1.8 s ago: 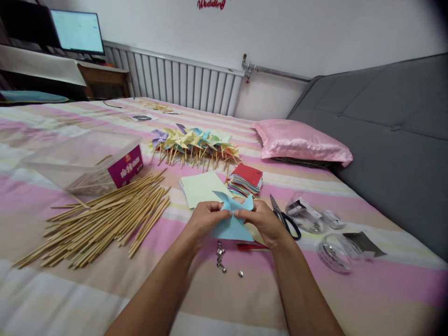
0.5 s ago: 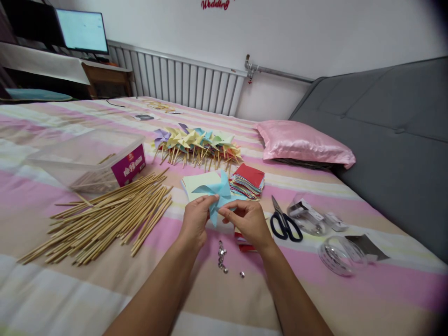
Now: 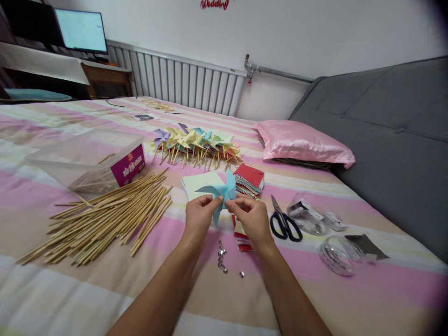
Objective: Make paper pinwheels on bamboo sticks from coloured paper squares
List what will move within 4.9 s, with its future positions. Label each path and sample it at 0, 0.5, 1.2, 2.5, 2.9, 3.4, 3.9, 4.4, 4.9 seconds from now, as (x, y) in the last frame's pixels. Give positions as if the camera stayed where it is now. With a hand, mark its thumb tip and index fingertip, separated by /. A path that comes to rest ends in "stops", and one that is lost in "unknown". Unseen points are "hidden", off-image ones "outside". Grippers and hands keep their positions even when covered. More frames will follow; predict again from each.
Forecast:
light blue paper pinwheel: (223, 195) (227, 196) (226, 194) (226, 195) (215, 192) stops
left hand: (225, 197)/(223, 204) (232, 200)/(229, 208) (231, 200)/(227, 205) (229, 199)/(225, 206) (214, 195)/(212, 201) stops
right hand: (228, 201)/(226, 204) (229, 201)/(230, 207) (231, 200)/(231, 208) (230, 201)/(231, 209) (240, 194)/(246, 192) (224, 260)/(219, 245) (229, 255)/(218, 259) (229, 234)/(220, 234) (227, 223)/(221, 222)

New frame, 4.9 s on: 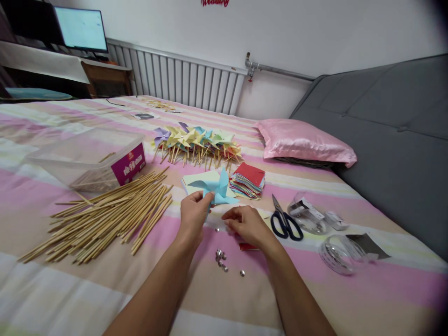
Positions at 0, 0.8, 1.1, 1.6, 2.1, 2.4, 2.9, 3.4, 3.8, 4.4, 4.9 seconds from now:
light blue paper pinwheel: (216, 190) (217, 190) (217, 190) (217, 190) (217, 190) (218, 191) (218, 190) (218, 191) (219, 191) (227, 194) (229, 193)
silver thumbtack: (218, 230) (218, 230) (218, 230) (218, 230) (222, 225) hidden hidden hidden (245, 194) (227, 199) (228, 199)
left hand: (215, 193)/(213, 201) (215, 193)/(213, 200) (216, 194)/(213, 200) (215, 193)/(213, 200) (216, 194)/(213, 201) (216, 194)/(213, 201) (216, 194)/(213, 200) (216, 194)/(214, 200) (216, 194)/(216, 199) (229, 199)/(223, 209) (230, 198)/(225, 206)
right hand: (228, 222)/(221, 221) (224, 225)/(219, 229) (224, 219)/(222, 226) (230, 215)/(224, 216) (226, 224)/(219, 225) (230, 221)/(220, 222) (231, 223)/(225, 223) (230, 228)/(224, 231) (246, 194)/(245, 195) (232, 201)/(229, 200) (233, 200)/(231, 200)

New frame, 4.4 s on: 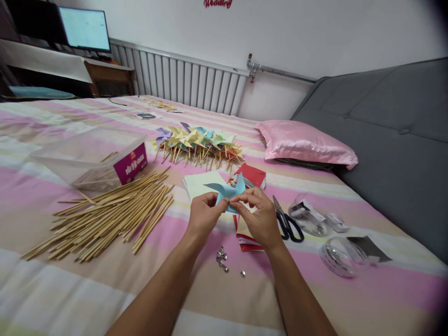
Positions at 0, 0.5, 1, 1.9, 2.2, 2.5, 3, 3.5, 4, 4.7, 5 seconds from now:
light blue paper pinwheel: (229, 194) (230, 194) (230, 194) (235, 196) (235, 197) (235, 197) (235, 197) (237, 198) stops
left hand: (230, 200)/(224, 210) (232, 198)/(227, 206) (233, 198)/(227, 206) (232, 199)/(231, 203) (231, 201)/(231, 207) (231, 201)/(233, 204) (232, 202)/(234, 206) (235, 202)/(235, 207) (237, 200)/(233, 207) (183, 187)/(183, 192) (156, 203)/(152, 203)
right hand: (233, 201)/(230, 200) (234, 200)/(232, 200) (234, 200)/(233, 200) (233, 200)/(231, 194) (233, 199)/(231, 195) (234, 199)/(231, 195) (234, 200)/(231, 196) (236, 198)/(232, 193) (242, 196)/(233, 191) (237, 200)/(236, 195) (235, 202)/(235, 196)

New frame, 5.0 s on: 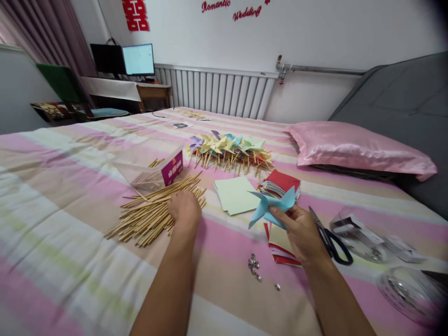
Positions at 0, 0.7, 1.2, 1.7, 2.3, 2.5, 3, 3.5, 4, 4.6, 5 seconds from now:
light blue paper pinwheel: (272, 206) (271, 206) (284, 210) (270, 214) (268, 215) (268, 214) (268, 215) (269, 215) (269, 214) (268, 216) (268, 217)
bamboo stick: hidden (201, 187) (250, 196) (258, 206) stops
left hand: (194, 201)/(189, 201) (203, 186)/(203, 187) (254, 198)/(253, 202) (254, 213)/(259, 211) (247, 217)/(261, 215) (247, 217)/(261, 216) (248, 218)/(261, 216) (249, 218)/(260, 217) (253, 216)/(257, 219) (248, 218)/(257, 220) (246, 220)/(256, 219)
right hand: (271, 207)/(270, 201) (271, 207)/(270, 201) (280, 210)/(277, 207) (276, 211)/(276, 209) (274, 213)/(275, 213) stops

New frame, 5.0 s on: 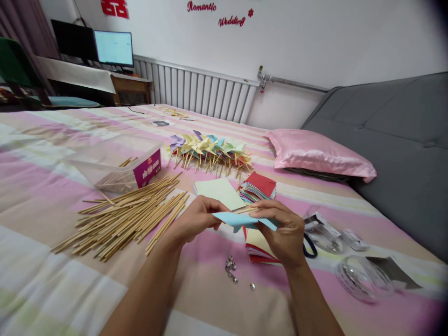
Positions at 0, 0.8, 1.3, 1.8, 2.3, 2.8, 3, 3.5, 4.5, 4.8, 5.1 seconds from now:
light blue paper pinwheel: (244, 220) (245, 220) (260, 206) (260, 190) (256, 178) (259, 181) (256, 180) (263, 188) (264, 191) (268, 196) (268, 197)
silver thumbtack: hidden hidden hidden (259, 189) (255, 177) (259, 181) (256, 180) (263, 188) (264, 192) (267, 199) (267, 200)
bamboo stick: (235, 211) (236, 212) (235, 212) (235, 203) (234, 195) (237, 198) (236, 197) (238, 202) (239, 205) (241, 208) (241, 209)
left hand: (222, 223)/(232, 222) (226, 226)/(233, 226) (238, 218)/(237, 224) (236, 207)/(237, 213) (236, 201)/(238, 205) (235, 203)/(237, 207) (235, 202)/(237, 208) (238, 207)/(238, 213) (238, 209)/(239, 215) (241, 213)/(241, 220) (242, 214)/(241, 221)
right hand: (252, 218)/(251, 216) (255, 217)/(257, 215) (257, 206)/(261, 202) (289, 193)/(285, 193) (260, 200)/(254, 196) (292, 194)/(285, 182) (283, 194)/(271, 191) (279, 193)/(275, 198) (284, 195)/(283, 188) (272, 198)/(270, 193) (270, 198)/(268, 193)

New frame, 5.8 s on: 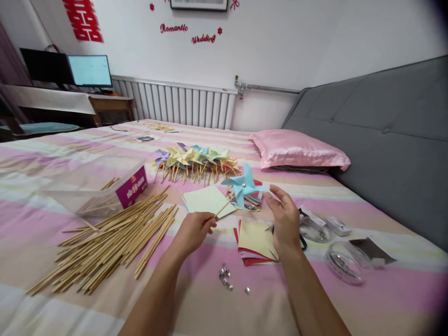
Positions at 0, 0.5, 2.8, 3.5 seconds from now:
light blue paper pinwheel: (244, 186) (220, 166) (189, 157) (190, 152)
silver thumbtack: (244, 185) (223, 167) hidden hidden
bamboo stick: (223, 209) (216, 197) (204, 173) hidden
left hand: (215, 220)/(220, 225) (217, 213)/(218, 219) (206, 217)/(212, 215) (211, 216)/(216, 217)
right hand: (266, 193)/(271, 187) (227, 212)/(226, 208) (203, 175)/(206, 174) (288, 318)/(290, 313)

